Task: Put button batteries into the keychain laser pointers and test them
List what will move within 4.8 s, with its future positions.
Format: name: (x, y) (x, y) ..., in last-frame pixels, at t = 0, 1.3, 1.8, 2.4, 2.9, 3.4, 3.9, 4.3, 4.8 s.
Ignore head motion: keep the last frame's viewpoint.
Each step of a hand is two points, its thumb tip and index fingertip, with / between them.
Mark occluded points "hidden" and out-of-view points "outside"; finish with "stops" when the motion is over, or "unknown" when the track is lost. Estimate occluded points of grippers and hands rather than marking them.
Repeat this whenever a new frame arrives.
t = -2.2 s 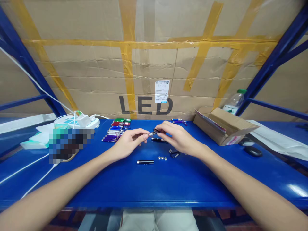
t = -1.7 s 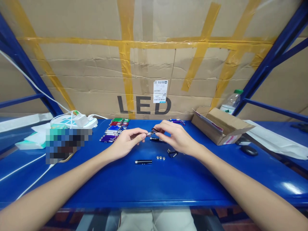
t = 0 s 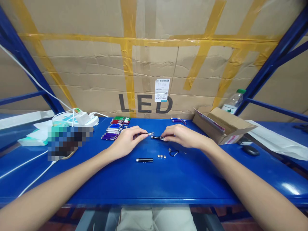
black laser pointer: (143, 135) (144, 138) (145, 138) (146, 139) (145, 139) (146, 139) (145, 139) (145, 142) (145, 142)
black carabiner clip: (163, 138) (168, 143) stops
left hand: (148, 134)/(149, 136) (149, 138)/(149, 139) (149, 139)/(149, 139) (149, 139)/(150, 141) (151, 141)/(150, 140) (150, 140)/(151, 142) (150, 141)/(150, 141) (151, 144)/(151, 143) (150, 144)/(151, 143)
right hand: (163, 140)/(161, 140) (168, 135)/(167, 138) (163, 136)/(161, 138) (158, 136)/(157, 136) (156, 138)/(156, 141) (156, 139)/(156, 142) (158, 136)/(157, 140) (164, 142)/(167, 145) (164, 143)/(169, 146)

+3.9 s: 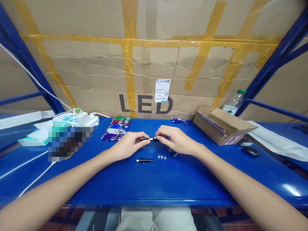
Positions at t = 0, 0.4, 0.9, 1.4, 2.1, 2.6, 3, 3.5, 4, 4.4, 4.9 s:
right hand: (158, 137)/(157, 141) (164, 143)/(168, 145) (164, 143)/(169, 147) (169, 139)/(172, 142) (165, 141)/(170, 145) (171, 150)/(175, 150) (172, 152)/(176, 152) (177, 162)/(182, 157) (175, 153)/(178, 152) (173, 151)/(178, 151) (173, 151)/(179, 153)

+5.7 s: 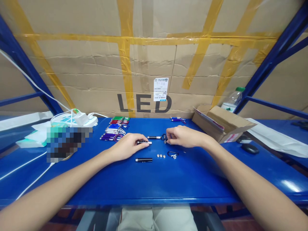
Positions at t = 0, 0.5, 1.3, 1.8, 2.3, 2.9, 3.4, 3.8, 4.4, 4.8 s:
left hand: (150, 144)/(150, 144) (150, 144)/(150, 144) (149, 144)/(150, 144) (148, 144)/(149, 144) (146, 143)/(148, 143) (145, 141)/(146, 140) stops
right hand: (168, 142)/(171, 142) (166, 137)/(168, 139) (164, 140)/(167, 141) (163, 143)/(163, 142) (160, 144)/(153, 142) (157, 147)/(150, 145) (159, 139)/(155, 138) (163, 132)/(163, 134) (165, 131)/(165, 133) (166, 134)/(165, 134)

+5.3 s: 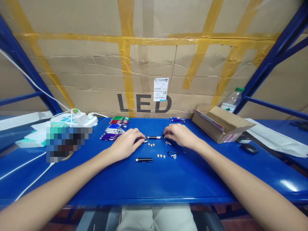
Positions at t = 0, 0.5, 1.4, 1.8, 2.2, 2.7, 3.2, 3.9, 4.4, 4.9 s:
black laser pointer: (154, 137) (155, 137) (155, 137) (153, 137) (153, 135) (158, 130) (157, 128) (142, 131) stops
black carabiner clip: (164, 136) (166, 136) (166, 135) hidden hidden hidden (157, 125) (153, 128) (154, 130) (154, 132)
left hand: (144, 139)/(145, 140) (144, 140)/(145, 141) (144, 138)/(143, 140) (144, 138)/(143, 140) (144, 138)/(144, 140) (144, 137)/(144, 138) (146, 138)/(147, 131) (146, 133)/(145, 131) (146, 133)/(146, 131) (146, 135)/(147, 133)
right hand: (167, 136)/(165, 136) (168, 136)/(168, 137) (166, 135)/(167, 136) (165, 135)/(163, 134) (163, 131)/(165, 135) (166, 126)/(166, 129) (160, 126)/(160, 128) (156, 128)/(157, 130) (158, 133)/(150, 129) (157, 135)/(153, 132)

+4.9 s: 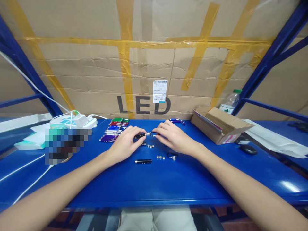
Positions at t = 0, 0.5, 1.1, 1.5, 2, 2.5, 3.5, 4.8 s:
black carabiner clip: (154, 133) (155, 133) (155, 134) (156, 134) (156, 133) (156, 132) (156, 132) (160, 124)
right hand: (157, 136)/(152, 134) (156, 138)/(151, 136) (156, 138)/(152, 140) (156, 138)/(154, 137) (157, 138)/(160, 140) (157, 136)/(161, 138) (158, 136)/(161, 138) (162, 128)/(163, 130)

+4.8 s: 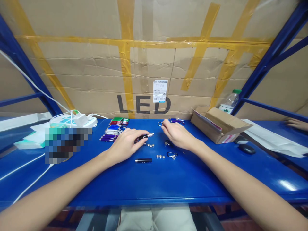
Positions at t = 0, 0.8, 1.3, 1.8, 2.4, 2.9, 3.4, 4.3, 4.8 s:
black carabiner clip: (160, 124) (160, 134) (160, 134) hidden hidden hidden hidden (160, 135) (160, 135)
right hand: (162, 127)/(163, 130) (163, 135)/(164, 134) (163, 135)/(164, 134) (158, 134)/(158, 134) (155, 137)/(154, 140) (154, 141)/(154, 143) (155, 138)/(155, 141) (161, 136)/(166, 140) (160, 134)/(164, 138)

